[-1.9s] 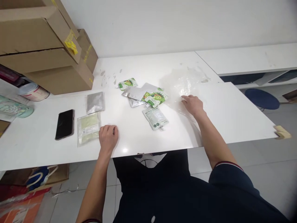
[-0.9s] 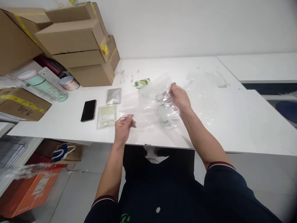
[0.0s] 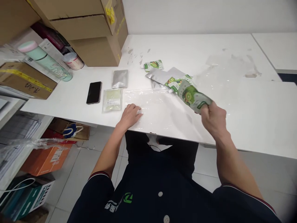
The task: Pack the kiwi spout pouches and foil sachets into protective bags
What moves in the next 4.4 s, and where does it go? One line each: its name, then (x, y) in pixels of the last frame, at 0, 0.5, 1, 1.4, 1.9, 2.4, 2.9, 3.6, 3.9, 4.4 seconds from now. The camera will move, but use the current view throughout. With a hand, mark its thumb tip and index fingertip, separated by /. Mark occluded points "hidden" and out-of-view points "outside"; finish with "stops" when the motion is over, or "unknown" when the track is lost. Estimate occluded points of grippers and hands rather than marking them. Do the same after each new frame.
kiwi spout pouch: (194, 98) (158, 119) (153, 122) (154, 123) (154, 126) (157, 111) (159, 115) (157, 113) (158, 111) (159, 130)
clear plastic bag: (148, 110) (149, 109) (148, 110) (149, 109) (148, 112) (150, 103) (151, 105) (149, 103) (149, 103) (150, 119)
left hand: (141, 114)/(141, 110) (143, 118)/(141, 97) unknown
right hand: (201, 106)/(197, 105) (167, 118)/(167, 119) (164, 120)/(167, 112) (159, 135)/(154, 123) (163, 132)/(159, 129) (162, 102)/(162, 106) (163, 109)/(160, 107) (158, 100)/(158, 100) (161, 112)/(158, 103) (172, 140)/(163, 125)

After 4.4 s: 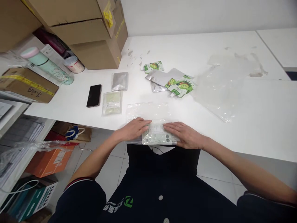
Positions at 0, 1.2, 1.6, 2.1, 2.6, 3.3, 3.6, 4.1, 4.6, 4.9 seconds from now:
kiwi spout pouch: (159, 134) (153, 112) (154, 116) (157, 116) (155, 116) (148, 113) (136, 105) (130, 97) (130, 101) (130, 101)
clear plastic bag: (149, 123) (149, 108) (151, 109) (155, 110) (154, 109) (148, 111) (136, 105) (130, 97) (130, 101) (130, 101)
clear plastic bag: hidden hidden hidden hidden hidden hidden hidden hidden (215, 86) (256, 66)
left hand: (149, 130)/(153, 122) (136, 103)/(134, 97) (146, 108)/(142, 103) (151, 106)/(150, 102) (150, 106)/(148, 99) (141, 101)/(138, 103) (130, 97)/(128, 92) (136, 101)/(135, 95) (154, 103)/(154, 97) (162, 105)/(163, 100)
right hand: (173, 144)/(163, 129) (158, 116)/(161, 110) (155, 122)/(160, 117) (161, 101)/(157, 96) (158, 101)/(155, 93) (152, 98)/(152, 99) (141, 93)/(140, 92) (137, 92)/(138, 89) (203, 100)/(203, 97) (291, 76)/(267, 75)

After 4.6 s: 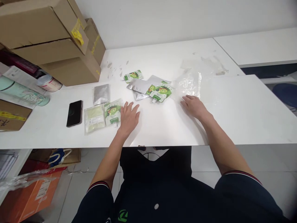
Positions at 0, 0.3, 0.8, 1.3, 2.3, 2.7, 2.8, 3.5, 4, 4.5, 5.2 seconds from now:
kiwi spout pouch: (161, 93) (161, 93) (161, 93) (162, 91) (155, 121) (151, 124) (151, 124) (148, 125) (149, 128) (148, 115) (147, 115)
clear plastic bag: (189, 88) (213, 70) (174, 76) (143, 118) (144, 118) (144, 118) (144, 117) (143, 117) (146, 120) (140, 106) (138, 105)
left hand: (137, 112)/(137, 105) (145, 113)/(146, 108) (151, 115)/(139, 100) (133, 129)/(123, 121) (136, 132)/(136, 126) (137, 133)/(137, 126) (139, 134)/(137, 127) (135, 137)/(138, 134) (133, 110)/(136, 103) (135, 105)/(137, 107) (141, 123)/(144, 113)
right hand: (182, 101)/(182, 99) (238, 76)/(223, 76) (207, 70)/(194, 80) (156, 103)/(151, 90) (163, 119)/(162, 121) (165, 126)/(165, 124) (164, 128)/(162, 120) (162, 132)/(154, 125) (164, 130)/(155, 129) (153, 110)/(157, 112) (149, 115)/(147, 108)

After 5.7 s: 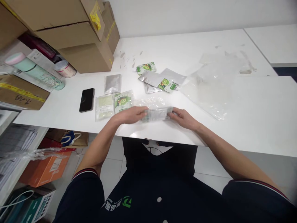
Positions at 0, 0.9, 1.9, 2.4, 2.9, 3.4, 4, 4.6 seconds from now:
kiwi spout pouch: (157, 114) (155, 105) (157, 123) (159, 120) (157, 117) (156, 119) (156, 117) (153, 114)
clear plastic bag: (153, 109) (154, 104) (154, 118) (158, 114) (156, 113) (156, 118) (156, 116) (153, 113)
left hand: (146, 113)/(149, 114) (143, 98)/(146, 97) (151, 124)/(151, 119) (155, 113)/(153, 107) (152, 107)/(149, 101) (153, 108)/(148, 99) (153, 108)/(149, 107) (151, 111)/(149, 108)
right hand: (168, 114)/(166, 115) (164, 102)/(161, 96) (157, 106)/(161, 102) (159, 101)/(164, 102) (160, 106)/(159, 104) (160, 109)/(157, 104) (158, 105)/(159, 104) (153, 108)/(157, 105)

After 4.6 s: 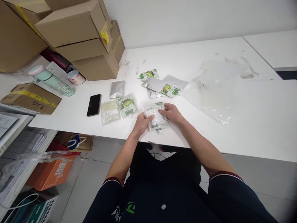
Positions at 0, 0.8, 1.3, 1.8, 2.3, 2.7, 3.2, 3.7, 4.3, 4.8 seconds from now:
kiwi spout pouch: (156, 117) (142, 112) (139, 109) (139, 110) (140, 109) (141, 110) (141, 113) stops
clear plastic bag: (156, 116) (142, 112) (139, 109) (139, 110) (140, 109) (141, 110) (141, 113) stops
clear plastic bag with black print: hidden hidden hidden hidden (212, 92) (247, 63) (181, 113) (168, 111) (159, 110) (164, 118)
left hand: (154, 114)/(152, 112) (136, 112)/(135, 109) (144, 117)/(140, 109) (144, 118)/(140, 109) (146, 119)/(144, 110) (150, 118)/(149, 110) (165, 115)/(164, 109) (151, 105)/(151, 111) (146, 97)/(145, 103) (151, 108)/(150, 101)
right hand: (156, 111)/(160, 108) (145, 106)/(147, 102) (175, 82)/(180, 80) (254, 68)/(248, 70) (219, 105)/(215, 97) (274, 65)/(265, 72) (206, 92)/(205, 108) (186, 107)/(186, 104) (174, 119)/(172, 122) (170, 140)/(168, 138)

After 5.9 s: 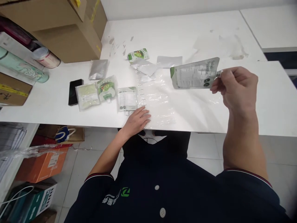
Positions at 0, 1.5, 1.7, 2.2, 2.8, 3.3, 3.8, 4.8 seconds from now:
kiwi spout pouch: (195, 75) (159, 116) (158, 113) (158, 112) (157, 99) (157, 95) (160, 104) (161, 96)
clear plastic bag with black print: (155, 98) (153, 98) (153, 97) (153, 97) (153, 90) (151, 85) (154, 94) (159, 95)
left hand: (149, 121)/(151, 118) (147, 128)/(149, 128) (147, 128)/(148, 128) (145, 126)/(148, 125) (141, 91)/(140, 95) (147, 106)/(154, 95) (147, 107)/(156, 102) (148, 86)/(149, 81)
right hand: (220, 71)/(219, 78) (166, 123)/(162, 113) (165, 120)/(162, 111) (165, 128)/(161, 110) (168, 97)/(166, 96) (163, 90)/(165, 84) (166, 113)/(162, 100) (171, 98)/(174, 100)

